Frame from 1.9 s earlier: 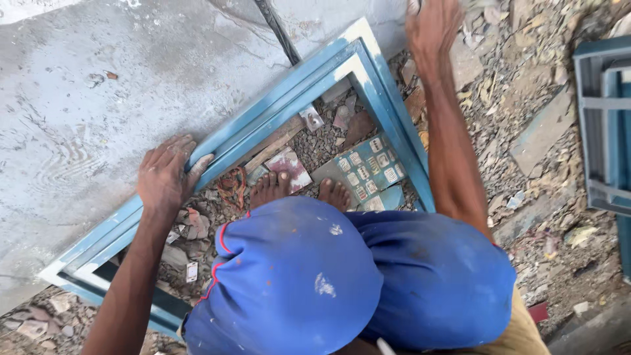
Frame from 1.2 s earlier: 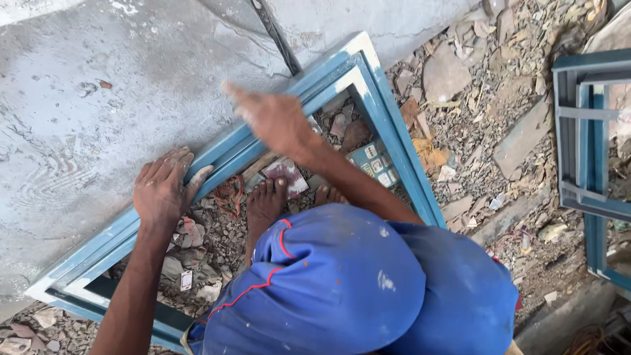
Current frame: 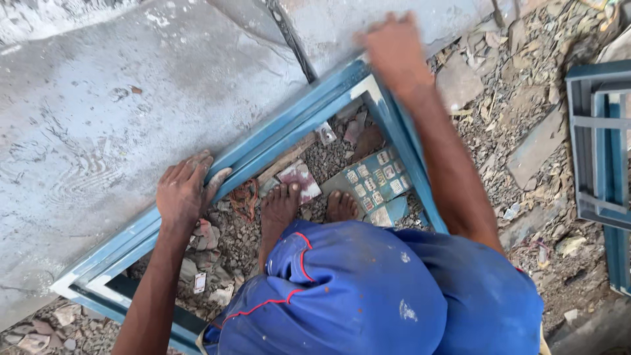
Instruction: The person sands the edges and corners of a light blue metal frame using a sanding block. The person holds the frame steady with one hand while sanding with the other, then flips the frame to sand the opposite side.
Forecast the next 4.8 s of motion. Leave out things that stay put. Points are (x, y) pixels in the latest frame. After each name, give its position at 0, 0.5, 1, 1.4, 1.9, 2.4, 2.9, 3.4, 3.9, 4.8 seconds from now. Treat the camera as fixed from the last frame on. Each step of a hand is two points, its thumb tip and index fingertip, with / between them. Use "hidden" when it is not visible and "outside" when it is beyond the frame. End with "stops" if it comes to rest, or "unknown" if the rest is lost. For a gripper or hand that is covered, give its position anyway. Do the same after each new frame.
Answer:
maroon sandpaper piece: (300, 181) (300, 181) (300, 181) (300, 181) (300, 181) (300, 181) (306, 192) (305, 195) (522, 178) (429, 144)
left hand: (224, 173)/(209, 161) (224, 172)/(209, 160) (228, 167)/(210, 157) (303, 191)/(307, 181) (343, 153)/(341, 120) (240, 220)/(223, 190) (295, 131)/(281, 97) (232, 190)/(235, 175) (115, 91)/(160, 46) (351, 53)/(350, 15)
right hand: (358, 57)/(360, 55) (391, 25)/(394, 22) (432, 42)/(427, 30) (426, 40)/(420, 14) (508, 152)/(470, 108) (294, 185)/(306, 161) (293, 173)/(296, 161) (293, 176)/(284, 159) (481, 177)/(484, 151) (409, 131)/(423, 111)

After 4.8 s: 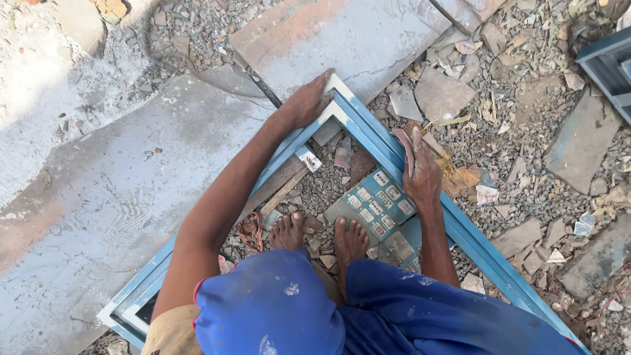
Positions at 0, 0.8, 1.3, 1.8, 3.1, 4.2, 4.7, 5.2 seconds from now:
maroon sandpaper piece: (405, 150) (404, 150) (405, 149) (404, 150) (345, 90) (409, 116) (403, 83) (405, 106)
left hand: (334, 94)/(329, 67) (335, 96)/(327, 67) (331, 94)/(326, 63) (329, 96)/(325, 68) (303, 127)/(302, 98) (307, 126)/(305, 99) (321, 106)/(319, 69) (332, 98)/(326, 72)
right hand: (410, 150)/(419, 129) (408, 155)/(411, 132) (408, 153)/(411, 130) (402, 159)/(409, 134) (323, 126)/(335, 84) (388, 146)/(416, 111) (443, 77)/(407, 61) (384, 123)/(404, 91)

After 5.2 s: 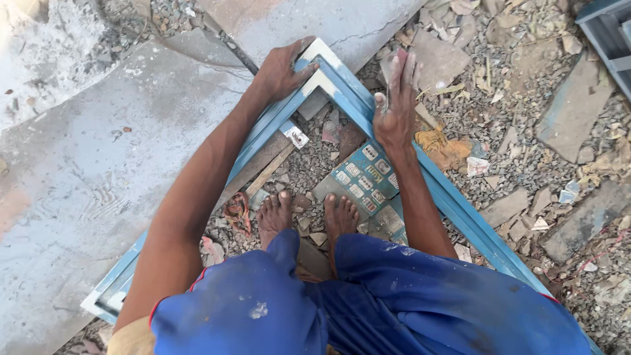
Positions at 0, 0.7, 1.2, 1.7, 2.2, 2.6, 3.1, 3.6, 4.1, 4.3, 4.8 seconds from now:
maroon sandpaper piece: (397, 75) (425, 57) (379, 89) (377, 91) (367, 94) (366, 94) (371, 93) (370, 88) (375, 94) (392, 103) (390, 107)
right hand: (373, 94)/(394, 58) (403, 74)/(431, 37) (369, 99)/(385, 68) (369, 98)/(379, 74) (367, 98)/(371, 80) (367, 97)/(372, 80) (371, 98)/(376, 75) (374, 97)/(378, 73) (378, 95)/(382, 76) (394, 102)/(400, 91) (389, 106)/(396, 111)

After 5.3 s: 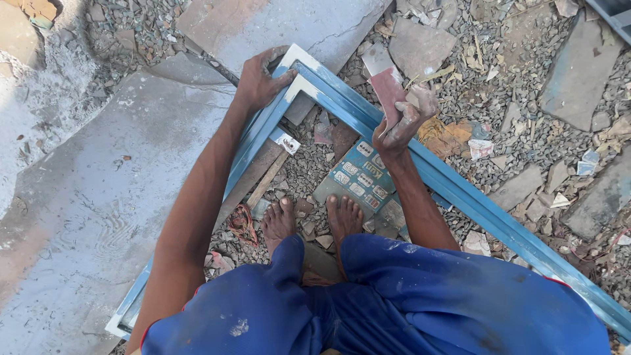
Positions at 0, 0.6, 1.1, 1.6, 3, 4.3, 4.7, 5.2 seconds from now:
maroon sandpaper piece: (388, 97) (408, 73) (420, 74) (416, 74) (464, 68) (450, 72) (449, 72) (431, 64)
left hand: (301, 71)/(293, 47) (301, 73)/(293, 45) (304, 72)/(294, 45) (305, 73)/(294, 47) (287, 43)/outside (291, 44)/outside (291, 43)/outside (303, 55)/(285, 18)
right hand: (392, 104)/(398, 104) (399, 85)/(427, 62) (402, 83)/(442, 73) (399, 85)/(441, 75) (469, 72)/(457, 53) (456, 75)/(445, 57) (456, 73)/(442, 58) (450, 73)/(438, 58)

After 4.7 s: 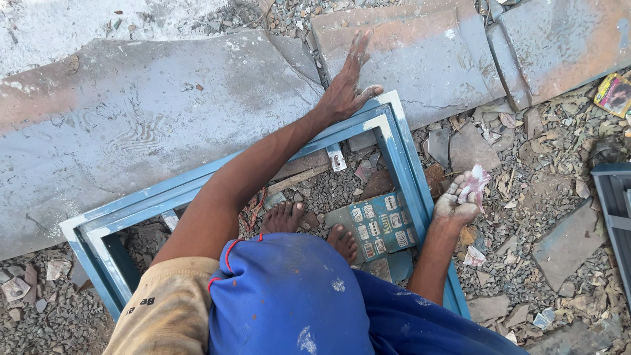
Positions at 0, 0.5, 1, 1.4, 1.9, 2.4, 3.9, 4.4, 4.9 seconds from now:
maroon sandpaper piece: (474, 184) (470, 170) (418, 158) (550, 112) (390, 133) (340, 123) (341, 129) (365, 102) (360, 107)
left hand: (385, 89)/(368, 33) (383, 103)/(385, 68) (376, 112)/(390, 84) (373, 112)/(374, 85) (333, 130)/(331, 112) (312, 129)/(325, 110) (314, 113)/(323, 91) (324, 117)/(319, 81) (330, 126)/(325, 113)
right hand: (479, 188)/(474, 171) (481, 185)/(476, 169) (421, 162)/(427, 153) (551, 134)/(538, 95) (375, 144)/(391, 122) (326, 131)/(357, 99) (330, 131)/(369, 102) (339, 121)/(375, 93) (346, 131)/(375, 100)

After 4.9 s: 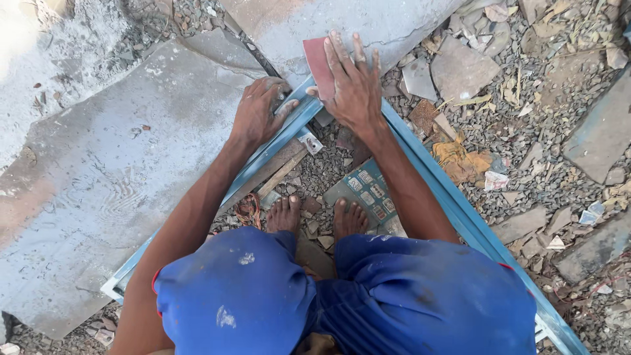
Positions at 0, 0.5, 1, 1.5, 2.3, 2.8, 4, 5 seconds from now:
maroon sandpaper piece: (320, 67) (343, 94) (356, 111) (331, 86) (349, 108) (352, 116) (385, 133) (349, 101)
left hand: (296, 103)/(287, 89) (297, 113)/(287, 95) (296, 113)/(284, 96) (297, 111)/(283, 93) (298, 113)/(283, 95) (297, 113)/(283, 95) (88, 37)/outside (309, 98)/(306, 65)
right hand: (314, 101)/(335, 50) (321, 110)/(348, 63) (347, 120)/(368, 87) (341, 107)/(341, 64) (351, 116)/(350, 75) (344, 114)/(350, 75) (366, 147)/(391, 108) (350, 124)/(346, 87)

